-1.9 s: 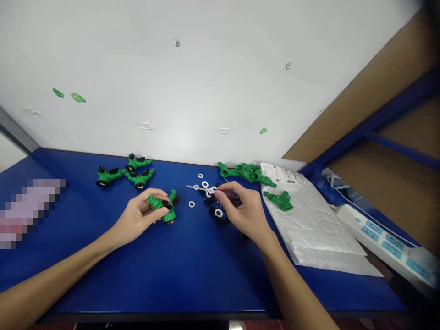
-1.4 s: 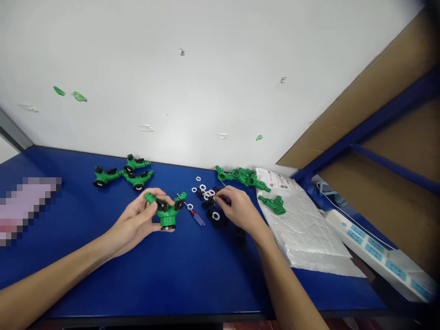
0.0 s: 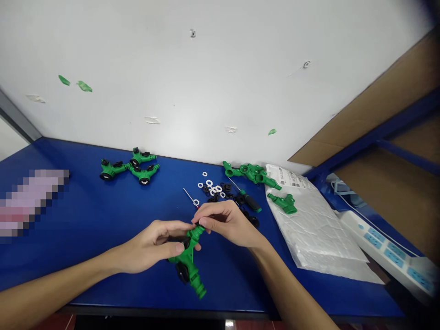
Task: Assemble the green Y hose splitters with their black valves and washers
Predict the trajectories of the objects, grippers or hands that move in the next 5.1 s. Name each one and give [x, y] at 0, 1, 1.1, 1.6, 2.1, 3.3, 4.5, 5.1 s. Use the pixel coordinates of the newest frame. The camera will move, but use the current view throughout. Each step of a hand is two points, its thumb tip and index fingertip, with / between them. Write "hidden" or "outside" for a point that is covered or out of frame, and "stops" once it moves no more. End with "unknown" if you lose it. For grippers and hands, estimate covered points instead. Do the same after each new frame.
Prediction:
green Y splitter with black valves: [187, 259] [183, 252] [183, 252] [183, 251] [187, 237] [174, 219] [173, 227] [174, 227]
black rubber O-ring: [198, 225] [200, 220] [200, 220] [201, 221] [191, 208] [164, 197] hidden hidden
black rubber O-ring: hidden hidden hidden hidden hidden [200, 211] [188, 220] [188, 222]
left hand: [189, 245]/[202, 233] [183, 228]/[198, 221] [183, 229]/[198, 221] [183, 235]/[199, 225] [181, 229]/[185, 210] [178, 216]/[175, 195] [180, 229]/[190, 219] [178, 231]/[193, 222]
right hand: [199, 221]/[192, 225] [198, 228]/[193, 221] [198, 231]/[195, 221] [200, 233]/[198, 224] [234, 206]/[232, 209] [201, 213]/[200, 213] [183, 230]/[183, 219] [182, 235]/[189, 224]

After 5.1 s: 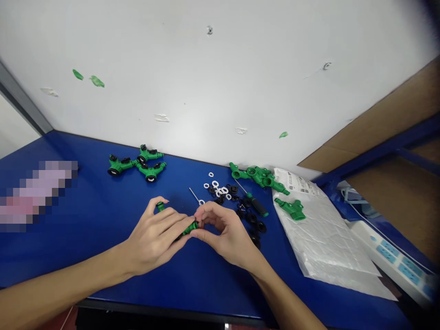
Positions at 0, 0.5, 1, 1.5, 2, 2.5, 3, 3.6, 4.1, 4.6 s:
green Y splitter with black valves: [180, 226] [179, 228] [178, 230] [177, 228] [176, 226] [175, 225] [189, 211] [190, 212] [148, 183] [138, 192]
left hand: [185, 231]/[199, 223] [188, 229]/[195, 224] [188, 230]/[194, 226] [189, 229]/[194, 225] [188, 230]/[196, 216] [187, 227]/[194, 216] [171, 191]/[175, 190] [179, 193]/[180, 198] [135, 165]/[135, 175] [130, 183]/[120, 175]
right hand: [189, 236]/[197, 224] [195, 228]/[196, 232] [194, 230]/[194, 237] [194, 225]/[193, 232] [194, 224]/[195, 218] [189, 228]/[189, 217] [210, 204]/[207, 200] [210, 202]/[206, 198] [219, 193]/[216, 192] [223, 191]/[218, 191]

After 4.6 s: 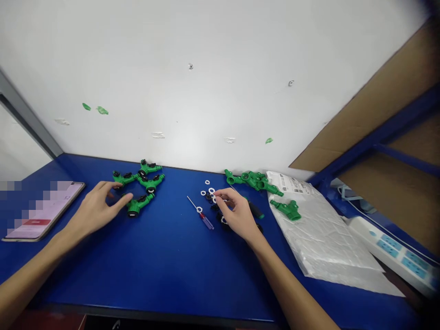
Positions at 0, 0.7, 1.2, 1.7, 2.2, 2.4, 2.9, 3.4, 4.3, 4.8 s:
green Y splitter with black valves: [139, 204] [142, 194] [146, 192] stops
green Y splitter body: [234, 178] [234, 178] [234, 178] [234, 178] [234, 178] [233, 176] [161, 212] [164, 213] [170, 225] [171, 232]
large white washer: hidden hidden hidden hidden hidden hidden hidden [218, 195] [188, 218] [182, 234]
left hand: [131, 195]/[123, 188] [136, 206]/[138, 191] [140, 202]/[140, 199] [141, 202]/[139, 197] [170, 211]/[172, 209] [162, 209]/[164, 208] [168, 219]/[176, 207] [171, 215]/[174, 214] [178, 219]/[179, 218] [176, 232]/[180, 231]
right hand: [216, 196]/[212, 196] [236, 190]/[232, 191] [233, 192]/[229, 193] [228, 201]/[226, 205] [238, 185]/[231, 178] [234, 179]/[226, 179] [169, 228]/[160, 213] [223, 196]/[217, 194] [189, 211]/[186, 213] [180, 231]/[179, 220]

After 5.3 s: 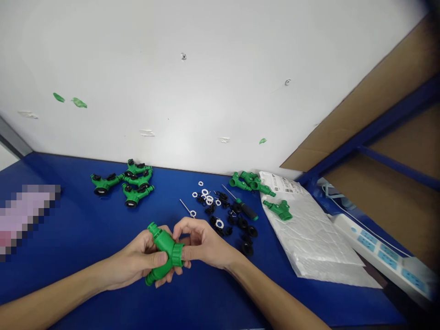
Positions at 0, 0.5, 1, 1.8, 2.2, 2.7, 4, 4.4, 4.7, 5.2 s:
green Y splitter body: [164, 251] [168, 249] [160, 241] [160, 242] [159, 245] [160, 241] [158, 238] [161, 247] [161, 237] [157, 239]
large white washer: [177, 249] [180, 252] [172, 239] hidden hidden hidden hidden hidden hidden hidden
black threaded adapter: hidden hidden [236, 202] [175, 236] [174, 244] [177, 240] [173, 235] [177, 245] [176, 237] [174, 233]
left hand: [170, 253]/[173, 250] [169, 247]/[174, 247] [167, 231]/[171, 230] [167, 227]/[172, 236] [166, 232]/[170, 243] [170, 233]/[170, 237] [170, 232]/[167, 237] [174, 239]/[170, 245] [172, 234]/[166, 243] [169, 226]/[167, 243]
right hand: [178, 257]/[176, 239] [181, 248]/[181, 241] [235, 206]/[234, 201] [170, 252]/[173, 245] [173, 262]/[166, 236] [172, 258]/[175, 226] [173, 239]/[173, 231] [172, 245]/[181, 250] [179, 222]/[181, 246] [195, 217]/[192, 217]

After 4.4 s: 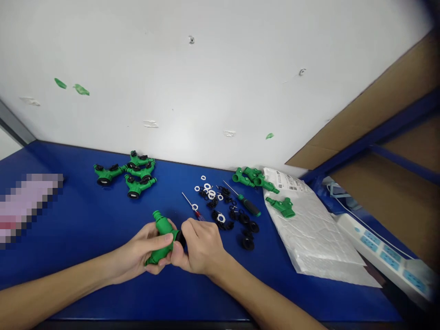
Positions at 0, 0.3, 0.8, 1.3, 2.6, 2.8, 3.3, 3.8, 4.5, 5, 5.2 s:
small red and purple screwdriver: [197, 212] [197, 212] [197, 212] [197, 212] [197, 212] [167, 227] [190, 213] stops
green Y splitter body: [164, 237] [164, 228] [161, 229] [162, 235] [164, 227] [151, 215] [154, 204] [151, 226] [162, 250] [160, 260] [159, 261]
black threaded adapter: [179, 237] [179, 229] [177, 224] [176, 231] [177, 233] [161, 220] [158, 215] [140, 238] [144, 266] [138, 271] [137, 273]
small white washer: [195, 207] [195, 207] [197, 209] [179, 231] [178, 234] [161, 220] [158, 215] [139, 239] hidden hidden hidden
black rubber O-ring: hidden hidden hidden hidden hidden hidden hidden hidden [174, 225] [177, 232] [175, 235]
left hand: [177, 231]/[173, 236] [175, 225]/[169, 234] [172, 218]/[170, 234] [174, 223]/[174, 236] [173, 218]/[175, 227] [157, 200]/[166, 212] [151, 191]/[160, 191] [157, 199]/[165, 210] [175, 223]/[179, 248] [177, 233]/[185, 257] [176, 235]/[184, 260]
right hand: [175, 236]/[183, 242] [182, 215]/[183, 237] [197, 210]/[194, 210] [177, 237]/[176, 225] [179, 229]/[177, 223] [168, 235]/[161, 227] [192, 215]/[192, 212] [210, 196]/[208, 201] [181, 230]/[178, 233] [179, 234]/[177, 231] [179, 238]/[172, 236]

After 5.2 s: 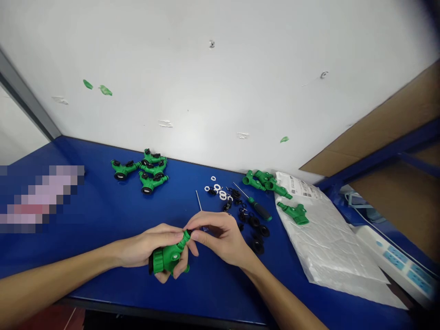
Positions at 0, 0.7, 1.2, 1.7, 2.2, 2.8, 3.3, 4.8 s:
green Y splitter body: [172, 255] [170, 257] [170, 255] [173, 231] [171, 231] [167, 227] [168, 220] [175, 234]
black threaded adapter: [151, 263] [149, 268] [150, 265] hidden hidden [152, 240] hidden hidden
black rubber O-ring: [188, 231] [186, 238] [185, 232] [180, 212] [178, 210] [167, 199] [164, 195] hidden
left hand: [189, 231]/[196, 256] [189, 239]/[184, 266] [187, 241]/[187, 264] [190, 239]/[190, 236] [187, 238]/[188, 234] [177, 210]/[179, 215] [174, 203]/[174, 194] [184, 244]/[191, 230]
right hand: [192, 234]/[185, 231] [188, 243]/[181, 235] [196, 226]/[191, 227] [219, 190]/[213, 187] [214, 185]/[213, 188] [192, 225]/[191, 227] [190, 228]/[190, 223] [190, 236]/[188, 238]

